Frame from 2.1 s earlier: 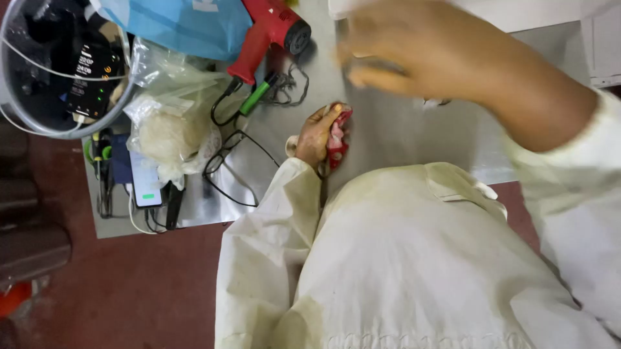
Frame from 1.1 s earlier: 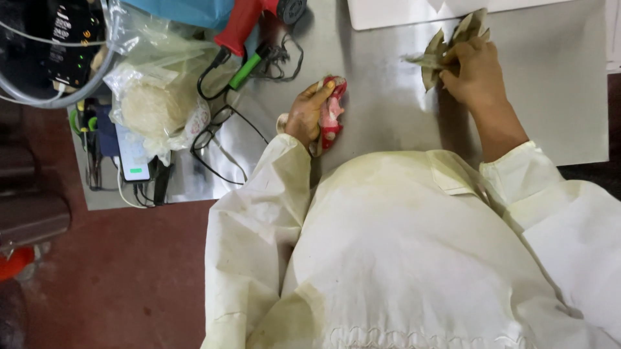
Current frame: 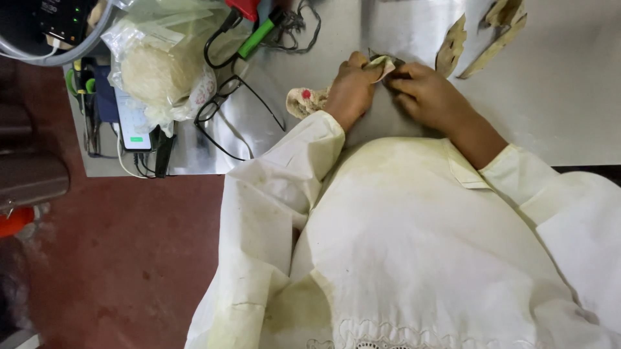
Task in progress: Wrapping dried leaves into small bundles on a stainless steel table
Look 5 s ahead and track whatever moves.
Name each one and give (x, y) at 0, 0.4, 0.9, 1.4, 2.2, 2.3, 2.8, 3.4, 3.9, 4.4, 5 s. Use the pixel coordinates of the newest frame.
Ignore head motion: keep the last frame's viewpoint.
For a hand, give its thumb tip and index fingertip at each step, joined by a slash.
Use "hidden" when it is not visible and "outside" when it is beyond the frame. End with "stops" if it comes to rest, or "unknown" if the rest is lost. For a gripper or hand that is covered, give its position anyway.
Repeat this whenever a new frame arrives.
red and cream patterned cloth: (315, 97) (315, 101) (317, 100) (313, 102) (321, 98) (311, 97) (339, 91) (316, 103) (305, 100) (340, 91) (350, 97)
broad dried leaf: (390, 66) (396, 79) (398, 79) (397, 85) (400, 85) (397, 85) (376, 82) (391, 73) (385, 74) (382, 76) (384, 91)
left hand: (388, 61)/(370, 73) (391, 67)/(370, 68) (395, 83)/(387, 74) (386, 70)/(369, 60) (399, 82)/(394, 67) (387, 54)/(367, 44) (342, 65)/(346, 62) (390, 75)/(377, 63) (364, 67)/(352, 69) (346, 65)/(352, 59) (380, 79)/(352, 58)
right hand: (399, 95)/(386, 81) (404, 98)/(398, 70) (403, 105)/(397, 71) (401, 108)/(398, 69) (393, 111)/(406, 54) (400, 112)/(407, 53) (383, 109)/(378, 80) (396, 116)/(393, 98) (398, 117)/(384, 87) (393, 101)/(387, 86) (398, 84)/(405, 85)

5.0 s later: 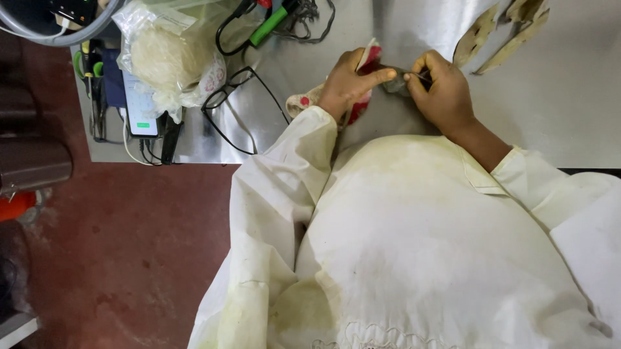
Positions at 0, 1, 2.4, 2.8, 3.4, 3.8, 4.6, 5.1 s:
red and cream patterned cloth: (361, 87) (369, 83) (371, 85) (373, 83) (322, 99) (320, 94) (336, 74) (307, 103)
broad dried leaf: (396, 82) (410, 58) (435, 30) (396, 72) (401, 81) (402, 85) (417, 59) (404, 63)
left hand: (393, 70)/(364, 47) (371, 63)/(375, 61) (383, 61)/(383, 61) (379, 61)/(381, 60) (392, 79)/(392, 73) (398, 71)/(391, 64) (324, 65)/(334, 45) (366, 82)/(384, 52)
right hand: (411, 75)/(418, 77) (421, 74)/(427, 60) (459, 39)/(452, 29) (411, 98)/(397, 81) (417, 111)/(406, 92) (420, 113)/(404, 92) (416, 95)/(408, 77) (416, 95)/(395, 84)

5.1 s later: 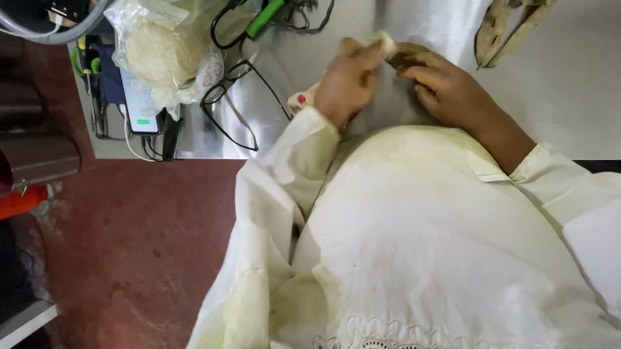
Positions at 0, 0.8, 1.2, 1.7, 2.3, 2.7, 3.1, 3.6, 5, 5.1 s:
red and cream patterned cloth: (307, 98) (317, 94) (323, 93) (319, 86) (318, 84) (329, 84) (338, 83) (326, 84) (316, 83) (322, 84)
broad dried leaf: (408, 54) (402, 49) (407, 49) (407, 55) (405, 56) (401, 44) (399, 42) (409, 58) (408, 54) (414, 57)
left hand: (368, 75)/(386, 42) (407, 63)/(390, 58) (412, 57)/(399, 47) (401, 44)/(381, 25) (402, 41)/(385, 38) (430, 60)/(416, 59) (433, 60)/(421, 56) (405, 37)/(386, 40) (368, 52)/(386, 25) (406, 47)/(383, 34)
right hand: (420, 87)/(399, 77) (427, 101)/(407, 77) (426, 97)/(405, 78) (424, 102)/(406, 77) (424, 105)/(406, 77) (426, 102)/(407, 75) (426, 107)/(409, 77) stops

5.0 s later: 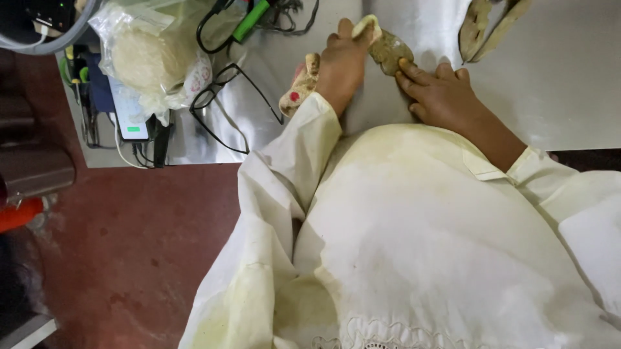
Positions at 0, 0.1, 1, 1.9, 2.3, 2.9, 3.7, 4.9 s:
red and cream patterned cloth: (303, 84) (308, 84) (335, 66) (315, 87) (288, 90) (328, 64) (297, 90) (300, 85)
broad dried leaf: (391, 52) (397, 54) (381, 49) (389, 45) (389, 51) (393, 43) (392, 65) (394, 61)
left hand: (352, 52)/(368, 25) (388, 45)/(366, 33) (335, 54)/(343, 31) (398, 53)/(391, 52) (340, 44)/(342, 33) (331, 48)/(317, 17) (362, 49)/(375, 28) (375, 40)/(368, 31)
right hand: (413, 107)/(396, 74) (415, 105)/(393, 73) (410, 63)/(394, 40) (415, 87)/(415, 75) (399, 81)/(414, 60) (416, 42)/(420, 53) (412, 64)/(414, 67) (410, 64)/(417, 64)

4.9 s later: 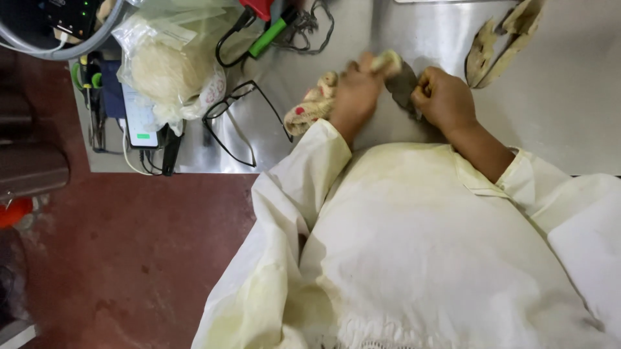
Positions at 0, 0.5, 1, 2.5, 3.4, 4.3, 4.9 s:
red and cream patterned cloth: (312, 107) (305, 108) (304, 108) (346, 88) (319, 103) (301, 115) (322, 108)
broad dried leaf: (403, 89) (410, 15) hidden hidden hidden hidden hidden
pointed oval dried leaf: (479, 53) (479, 53) (479, 53) (413, 73) (408, 79) (406, 72) (415, 78)
left hand: (387, 70)/(380, 61) (360, 67)/(367, 48) (357, 65)/(368, 46) (344, 65)/(346, 61) (404, 58)/(388, 58) (364, 86)/(370, 72) (410, 67)/(405, 78)
right hand: (417, 93)/(424, 94) (449, 26)/outside outside (413, 105)/(413, 77) (425, 109)/(410, 95) (421, 104)/(412, 74) (429, 121)/(412, 87)

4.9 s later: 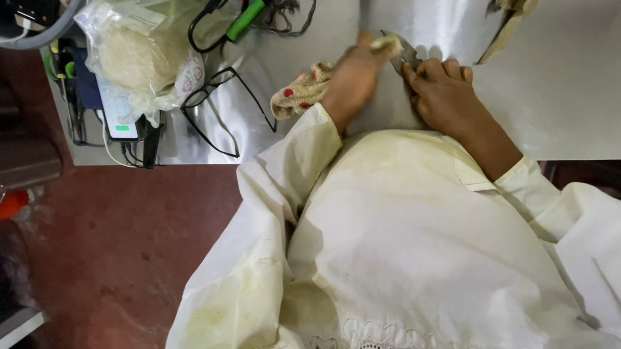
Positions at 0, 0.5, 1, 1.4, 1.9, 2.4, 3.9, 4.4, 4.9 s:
red and cream patterned cloth: (303, 90) (305, 89) (315, 83) (306, 84) (347, 71) (340, 73) (317, 90) (325, 88) (318, 87)
left hand: (396, 42)/(391, 55) (382, 62)/(394, 37) (414, 52)/(397, 38) (403, 38)/(378, 42) (356, 40)/(373, 8) (346, 48)/(348, 33) (420, 57)/(408, 57) (422, 63)/(415, 64) (415, 57)/(406, 55)
right hand: (419, 101)/(401, 65) (422, 101)/(403, 65) (422, 96)/(406, 67) (417, 97)/(406, 64) (416, 88)/(405, 64) (418, 69)/(418, 69) (420, 105)/(405, 77) (428, 105)/(411, 82) (425, 103)/(406, 76)

